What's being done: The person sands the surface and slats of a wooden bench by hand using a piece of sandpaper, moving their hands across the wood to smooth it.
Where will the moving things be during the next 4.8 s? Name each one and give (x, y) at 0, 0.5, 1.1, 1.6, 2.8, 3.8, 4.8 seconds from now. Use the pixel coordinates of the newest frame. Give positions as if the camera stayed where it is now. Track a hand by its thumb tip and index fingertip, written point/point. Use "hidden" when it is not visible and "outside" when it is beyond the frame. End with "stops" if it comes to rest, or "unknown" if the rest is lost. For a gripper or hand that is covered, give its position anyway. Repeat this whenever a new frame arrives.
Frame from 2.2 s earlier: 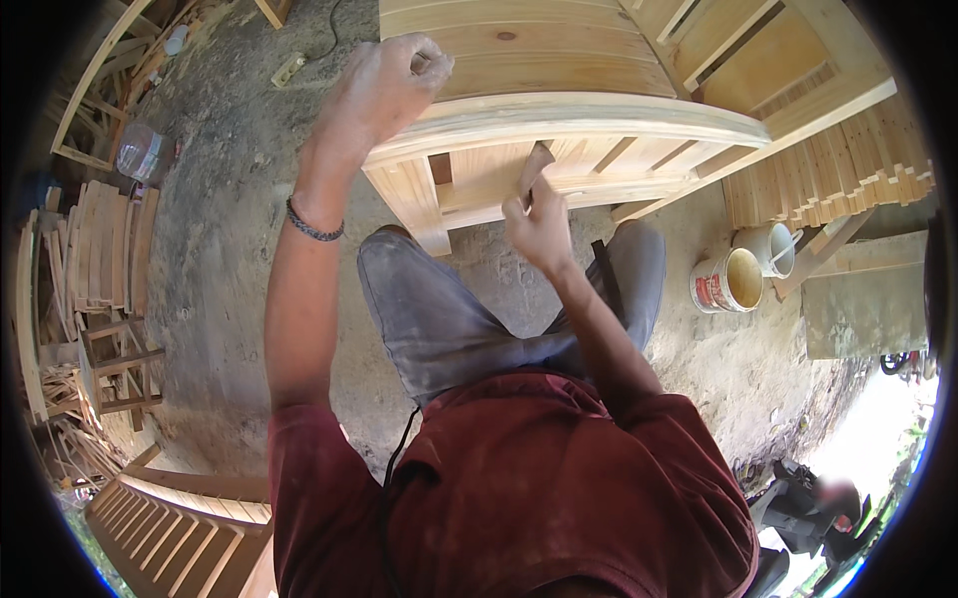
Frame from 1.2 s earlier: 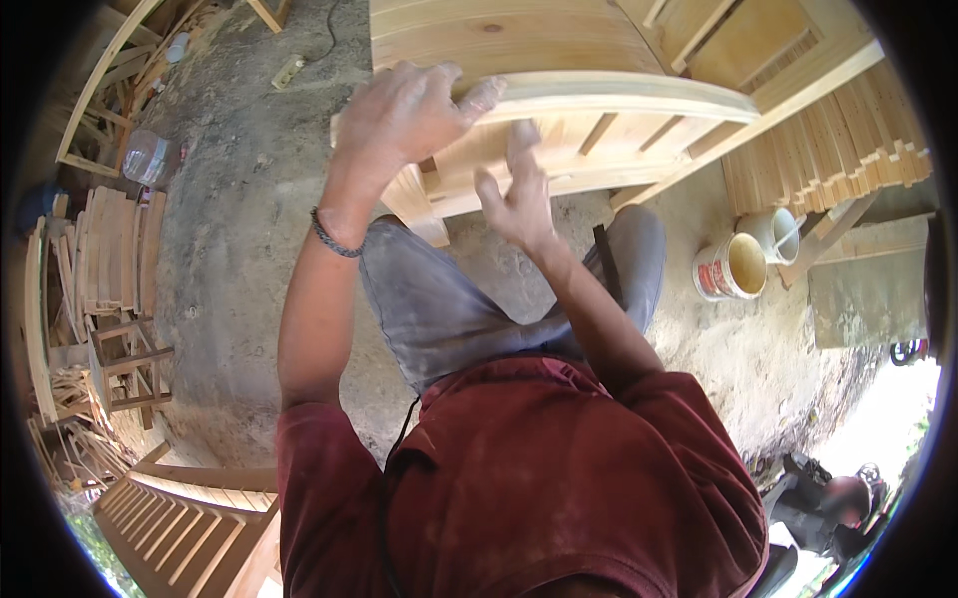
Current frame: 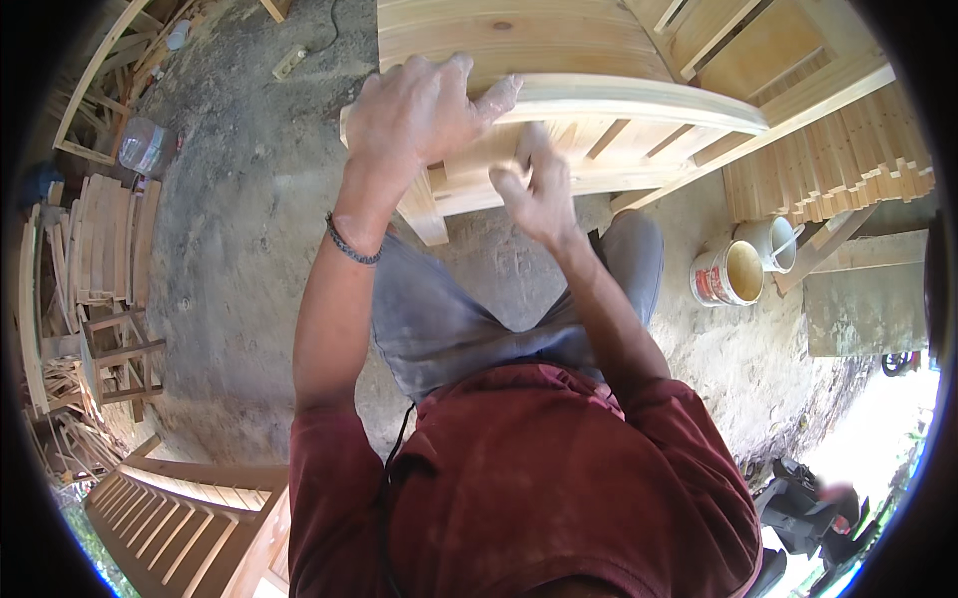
folded piece of sandpaper: (531, 141) (525, 140) (506, 126) (523, 137) (512, 130) (522, 140) (435, 158)
left hand: (512, 88)/(449, 84) (512, 89)/(447, 84) (494, 85)/(450, 73) (507, 83)/(445, 89) (494, 80)/(442, 82) (495, 81)/(442, 74) (460, 76)/(431, 77)
right hand: (496, 176)/(517, 129) (498, 169)/(516, 129) (486, 176)/(511, 117) (499, 172)/(516, 121) (494, 185)/(516, 128) (507, 165)/(520, 116) (414, 201)/(433, 142)

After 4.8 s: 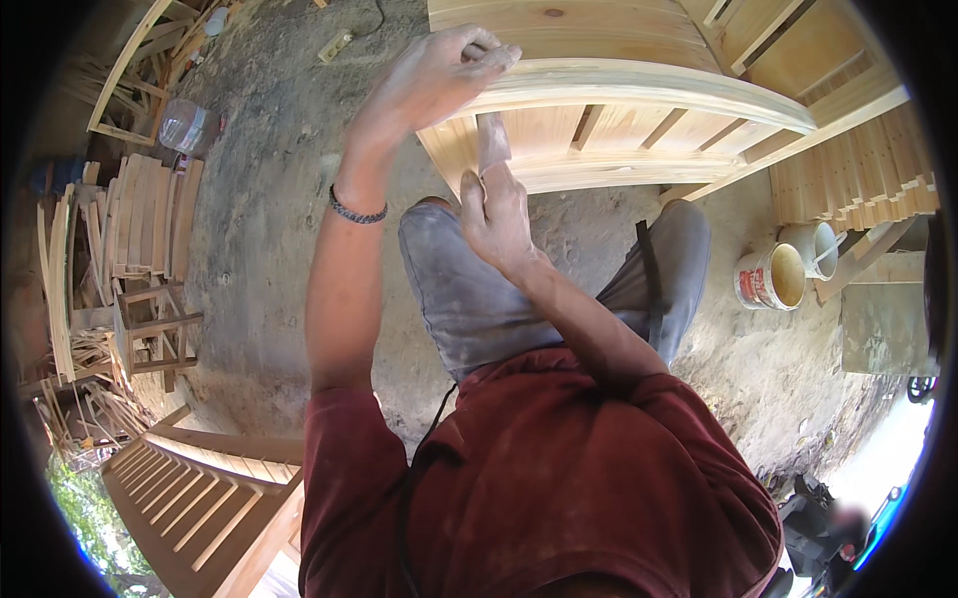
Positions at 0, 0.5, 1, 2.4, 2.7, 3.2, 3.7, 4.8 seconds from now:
folded piece of sandpaper: (493, 141) (485, 125) (483, 127) (489, 127) (487, 129) (484, 133) (480, 130) (475, 128)
left hand: (519, 60)/(488, 60) (513, 50)/(484, 40) (509, 55)/(475, 50) (521, 64)/(484, 55) (516, 63)/(481, 55) (487, 68)/(500, 40) (476, 54)/(484, 37) (504, 46)/(476, 44)
right hand: (470, 182)/(490, 124) (451, 183)/(487, 112) (445, 192)/(482, 111) (455, 175)/(485, 120) (448, 200)/(486, 133) (424, 197)/(471, 117) (438, 199)/(473, 116) (451, 182)/(476, 123)

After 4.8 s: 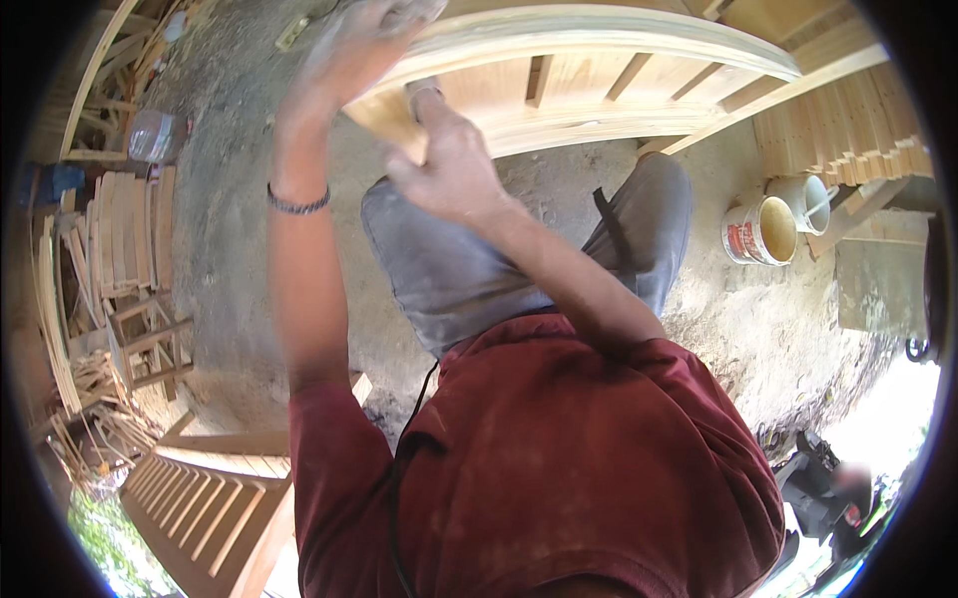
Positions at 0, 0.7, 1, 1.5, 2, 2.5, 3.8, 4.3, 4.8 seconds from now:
folded piece of sandpaper: (424, 94) (543, 56) (495, 24) outside (730, 24) (776, 42) (794, 146) (673, 182) (607, 104)
left hand: (440, 4)/(417, 7) (430, 14)/(410, 14) (430, 12)/(424, 12) (439, 19)/(413, 24) (448, 19)/(421, 23) (437, 13)/(413, 19) (437, 72)/(371, 29) (516, 72)/(480, 15) (504, 67)/(479, 14)
right hand: (403, 153)/(425, 88) (541, 135)/(543, 95) (464, 94)/(457, 39) (458, 66)/(456, 3) (702, 47)/(698, 20) (746, 60)/(743, 29) (776, 147)/(802, 112) (675, 199)/(682, 168) (603, 136)/(601, 99)

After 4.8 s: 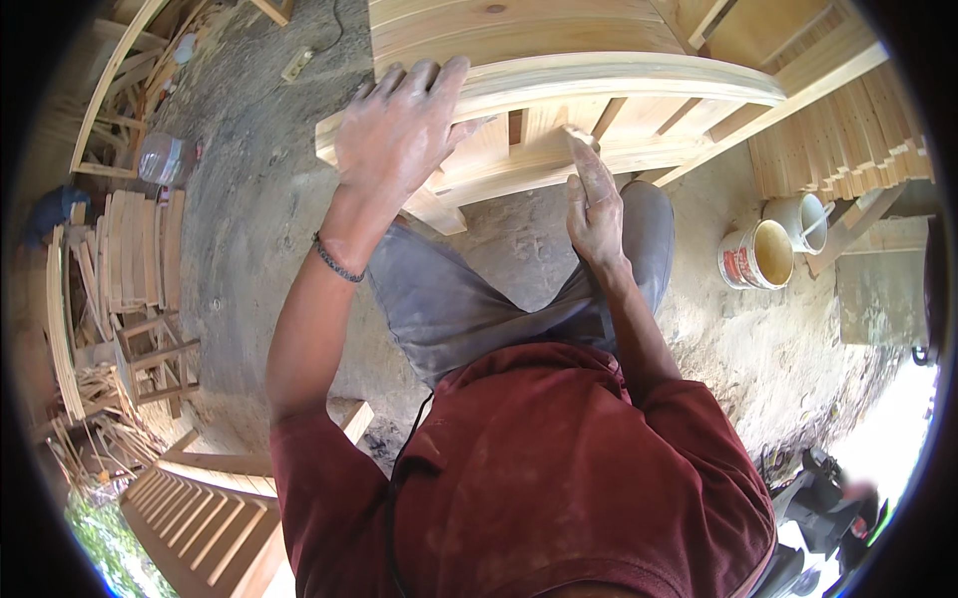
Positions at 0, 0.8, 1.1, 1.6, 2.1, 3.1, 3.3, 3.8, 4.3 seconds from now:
folded piece of sandpaper: (582, 144) (652, 21) (614, 16) (622, 44) (613, 37) (518, 212) (508, 254) (413, 154) (421, 140)
left hand: (477, 119)/(450, 68) (500, 176)/(422, 153) (446, 242)/(432, 202) (405, 208)/(411, 164) (397, 207)/(404, 161) (468, 279)/(480, 205) (475, 264)/(500, 227) (443, 177)/(406, 145) (450, 156)/(411, 124)
right hand: (580, 176)/(576, 140) (638, 74)/(634, 14) (613, 53)/(607, 12) (606, 48)/outside (602, 49)/outside (550, 203)/(533, 179) (502, 253)/(489, 234) (548, 26)/(578, 32) (554, 27)/(575, 31)

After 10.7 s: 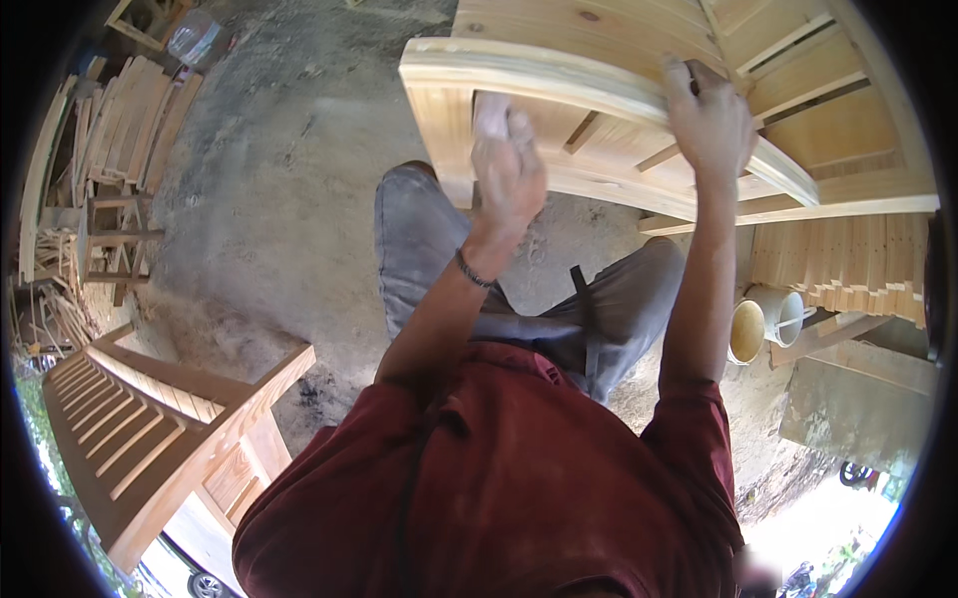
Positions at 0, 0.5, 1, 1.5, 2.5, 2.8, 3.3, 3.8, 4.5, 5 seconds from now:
folded piece of sandpaper: (493, 117) (496, 168) (677, 74) (747, 85) (733, 178) (731, 178) (710, 194) stops
left hand: (509, 130)/(501, 100) (489, 187)/(491, 164) (659, 87)/(661, 49) (705, 69)/(682, 25) (704, 138)/(644, 94) (702, 142)/(644, 93) (713, 144)/(645, 105) (563, 178)/(507, 125) (518, 163)/(484, 123) (627, 197)/(593, 124)
right hand: (673, 59)/(680, 74) (673, 60)/(683, 74) (748, 74)/(701, 57) (760, 75)/(744, 55) (721, 176)/(733, 148) (717, 188)/(721, 163) (690, 189)/(706, 163) (696, 180)/(701, 169) (696, 177)/(714, 167) (693, 178)/(714, 165)

